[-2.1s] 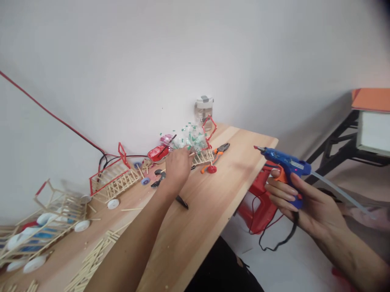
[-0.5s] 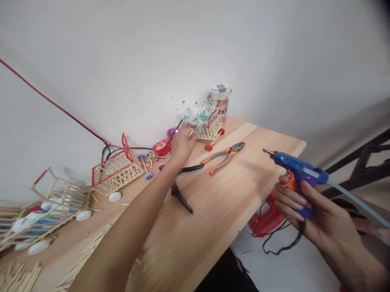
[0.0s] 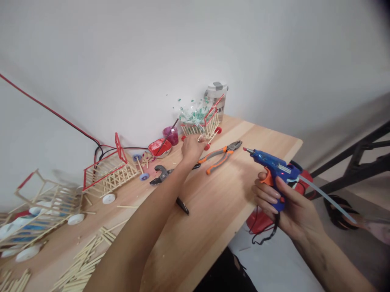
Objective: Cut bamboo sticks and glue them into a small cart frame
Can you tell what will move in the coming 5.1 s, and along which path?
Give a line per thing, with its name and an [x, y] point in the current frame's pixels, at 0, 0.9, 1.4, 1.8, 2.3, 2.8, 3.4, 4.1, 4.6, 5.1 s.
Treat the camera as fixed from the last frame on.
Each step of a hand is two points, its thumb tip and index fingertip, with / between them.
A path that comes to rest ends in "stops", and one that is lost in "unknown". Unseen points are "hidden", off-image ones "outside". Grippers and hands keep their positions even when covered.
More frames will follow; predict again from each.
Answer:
blue hot glue gun: [275, 168] [268, 164] [272, 166] [261, 166] [213, 187] [161, 216] [201, 181] [190, 196] [200, 197] [199, 197]
thin dark paintbrush: [175, 124] [175, 124] [175, 124] [169, 129] [172, 147] stops
short bamboo stick: hidden hidden hidden [183, 138] [120, 194] [88, 233] [60, 238] [153, 207] [154, 212] [155, 218]
short bamboo stick: hidden hidden hidden hidden [159, 206] [159, 206] [159, 206] hidden hidden [111, 203]
right hand: [272, 179]/[265, 178] [268, 177]/[261, 178] [269, 177]/[260, 178] [261, 178]/[250, 179] [212, 201]/[202, 203] [162, 235]/[159, 230] [198, 195]/[197, 190] [181, 214]/[183, 206] [190, 215]/[191, 207] [190, 216]/[191, 207]

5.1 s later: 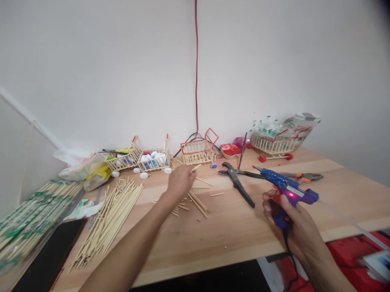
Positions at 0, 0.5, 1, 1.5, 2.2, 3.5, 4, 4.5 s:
blue hot glue gun: [288, 187] [280, 190] [278, 192] [277, 194] [291, 191] [286, 182] stops
left hand: [193, 175]/[193, 176] [192, 174]/[192, 172] [158, 196]/[159, 200] [154, 213]/[155, 211] [219, 172]/[220, 174] [226, 165]/[222, 159] stops

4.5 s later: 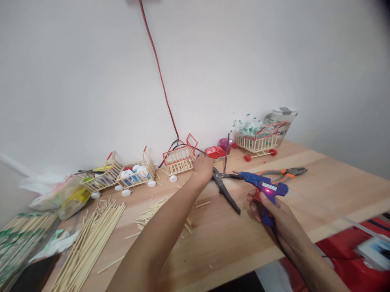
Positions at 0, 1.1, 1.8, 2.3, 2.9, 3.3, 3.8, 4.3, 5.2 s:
blue hot glue gun: [264, 186] [268, 184] [268, 184] [268, 184] [247, 197] [221, 201] [213, 203] [209, 211] [215, 211]
short bamboo stick: hidden hidden hidden hidden [203, 192] [187, 198] [183, 199] [184, 198] [187, 199]
left hand: [211, 170]/[208, 165] [207, 162]/[208, 164] [210, 167]/[208, 165] [211, 168]/[213, 165] [207, 197]/[204, 196] [189, 207]/[194, 207] [185, 203]/[186, 205] [184, 204]/[184, 213] [186, 207]/[187, 217]
right hand: [257, 193]/[251, 196] [261, 191]/[254, 194] [262, 190]/[254, 194] [264, 189]/[255, 191] [237, 209]/[231, 209] [216, 215]/[211, 217] [210, 216]/[206, 219] [213, 219]/[205, 229] [214, 222]/[207, 229]

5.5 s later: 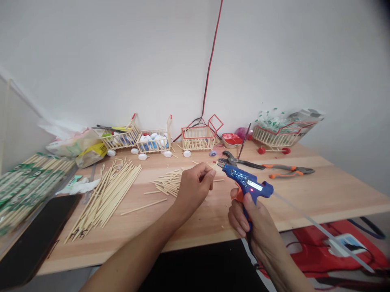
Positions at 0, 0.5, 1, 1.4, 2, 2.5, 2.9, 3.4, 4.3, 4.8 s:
blue hot glue gun: [247, 182] [256, 179] [254, 183] [277, 181] [300, 180] [295, 181] [298, 183] [304, 183] outside outside
short bamboo stick: [214, 167] [214, 166] [213, 165] [212, 170] [208, 163] [272, 110] hidden hidden hidden hidden
left hand: [214, 172]/[212, 184] [214, 174]/[213, 183] [210, 170]/[210, 180] [210, 172]/[209, 178] [209, 169]/[209, 173] [266, 111]/[259, 116] [271, 103]/[269, 107] [284, 102]/[277, 109] [285, 180]/[284, 183] [288, 187]/[283, 186]
right hand: [244, 191]/[233, 197] [254, 189]/[242, 193] [248, 193]/[242, 197] [268, 190]/[258, 192] [292, 183]/[277, 185] [291, 183]/[272, 186] [296, 186]/[274, 188] [300, 185]/[278, 186] outside [387, 192]/[356, 189]

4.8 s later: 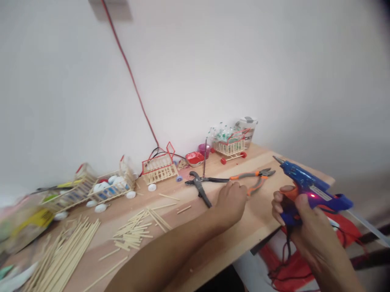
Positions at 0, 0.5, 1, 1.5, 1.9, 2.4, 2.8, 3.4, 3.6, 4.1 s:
blue hot glue gun: [310, 187] [229, 182] [188, 171] [189, 175] [185, 181] [182, 184] [184, 182] [181, 190] [178, 194] [177, 196]
short bamboo stick: hidden hidden hidden hidden [102, 255] [124, 229] [160, 212] [144, 204] [141, 203] [140, 203]
left hand: [246, 198]/[244, 196] [94, 248]/[106, 240] [104, 264]/[111, 257] [104, 271]/[110, 270] [100, 265]/[107, 261] [138, 228]/[141, 224] [165, 217]/[167, 218] [146, 206]/[156, 205] [143, 206]/[148, 207] [143, 207]/[147, 209]
right hand: [294, 191]/[282, 191] [216, 191]/[214, 190] [179, 182]/[181, 182] [181, 184]/[182, 186] [176, 190]/[179, 191] [173, 194]/[176, 195] [175, 192]/[177, 194] [174, 199]/[176, 204] [172, 206]/[175, 213] [170, 211]/[177, 218]

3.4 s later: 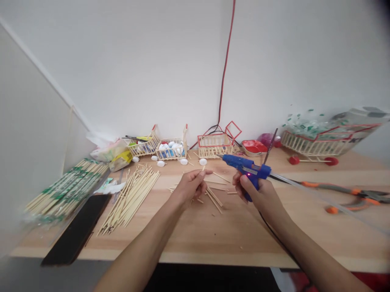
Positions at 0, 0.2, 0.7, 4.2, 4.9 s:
blue hot glue gun: [247, 169] [242, 172] stops
right hand: [239, 175]/[235, 182] [235, 181]/[233, 189] [231, 184]/[233, 194] [231, 185]/[238, 197] [232, 184]/[239, 197]

